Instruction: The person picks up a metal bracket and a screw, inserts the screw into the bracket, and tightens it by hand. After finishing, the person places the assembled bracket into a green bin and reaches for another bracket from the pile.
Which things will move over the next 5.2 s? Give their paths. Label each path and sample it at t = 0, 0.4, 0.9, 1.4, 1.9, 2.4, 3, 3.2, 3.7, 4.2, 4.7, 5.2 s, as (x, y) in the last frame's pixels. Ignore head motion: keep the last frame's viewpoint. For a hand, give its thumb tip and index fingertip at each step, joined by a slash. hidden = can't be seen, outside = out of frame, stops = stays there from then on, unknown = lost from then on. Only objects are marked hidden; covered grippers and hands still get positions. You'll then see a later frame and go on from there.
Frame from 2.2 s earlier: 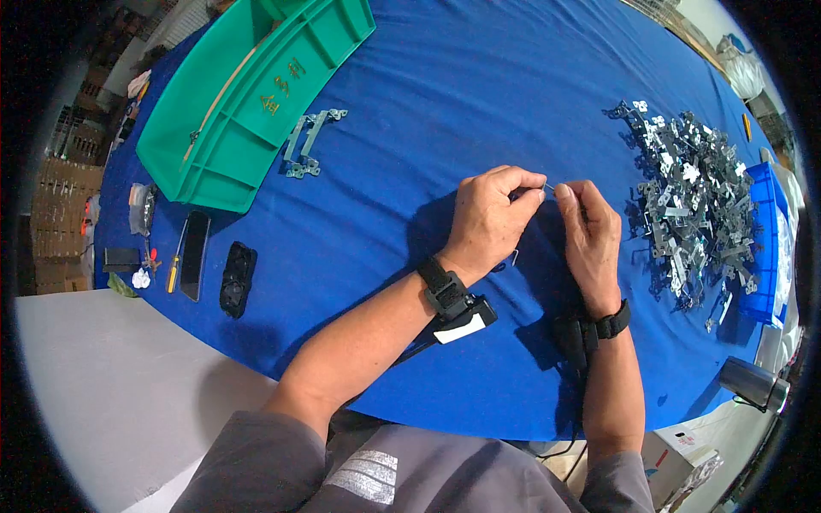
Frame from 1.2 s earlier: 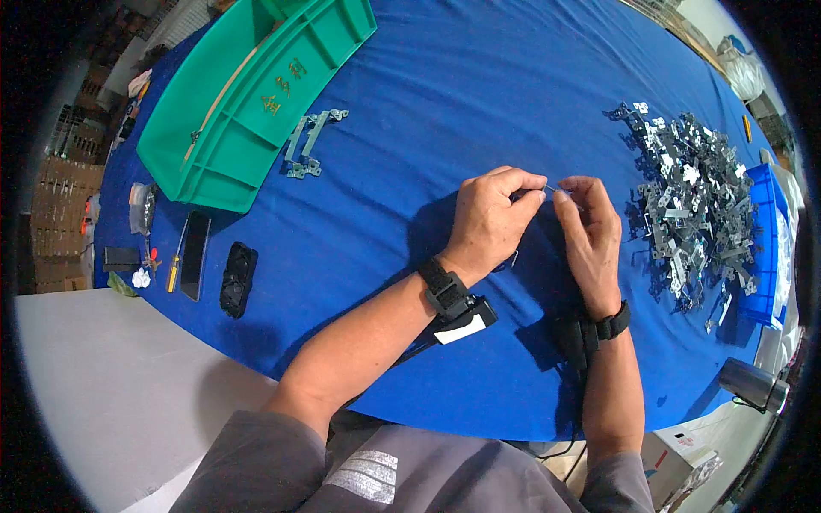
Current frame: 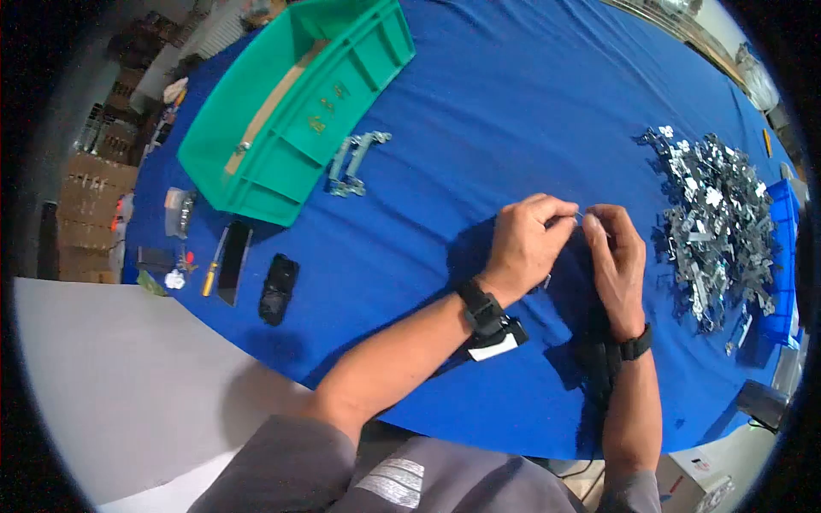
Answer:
long metal bracket: (553, 224) (550, 230) (412, 182) (389, 167) (367, 154) stops
thin threaded metal pin: (584, 215) (585, 218) (625, 201) hidden hidden hidden hidden hidden hidden hidden hidden hidden
left hand: (571, 217)/(570, 206) (564, 219)/(564, 207) (426, 145)/(425, 135) (393, 135)/(395, 122) (533, 187)/(535, 174) (550, 214)/(551, 205) stops
right hand: (591, 216)/(592, 225) (594, 216)/(603, 240) (625, 213)/(631, 199) (699, 227)/(699, 225) (698, 227)/(701, 219) (707, 221)/(707, 213) (709, 208)/(709, 211) (703, 214)/(708, 223) (741, 216)/(735, 227) (702, 233)/(712, 227) (712, 234)/(717, 230) (734, 224)/(737, 227)

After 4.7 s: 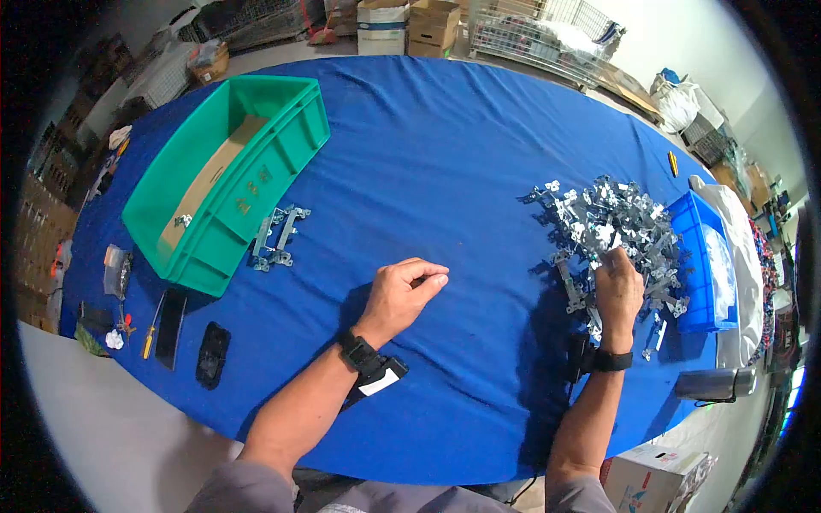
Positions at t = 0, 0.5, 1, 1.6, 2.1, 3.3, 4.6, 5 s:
long metal bracket: hidden (626, 240) (631, 242) (460, 279) (454, 288) (433, 292) (435, 291) (439, 295)
left hand: (442, 277)/(444, 273) (444, 277)/(444, 271) (443, 276)/(444, 271) (451, 282)/(448, 238) (458, 297)/(465, 260) (444, 281)/(447, 263) (447, 273)/(446, 251) (450, 275)/(449, 254)
right hand: (602, 265)/(607, 259) (623, 250)/(628, 252) (634, 247)/(635, 259) (473, 272)/(459, 284) (460, 284)/(438, 288) (489, 274)/(485, 272) (481, 277)/(480, 272) (480, 277)/(476, 272)

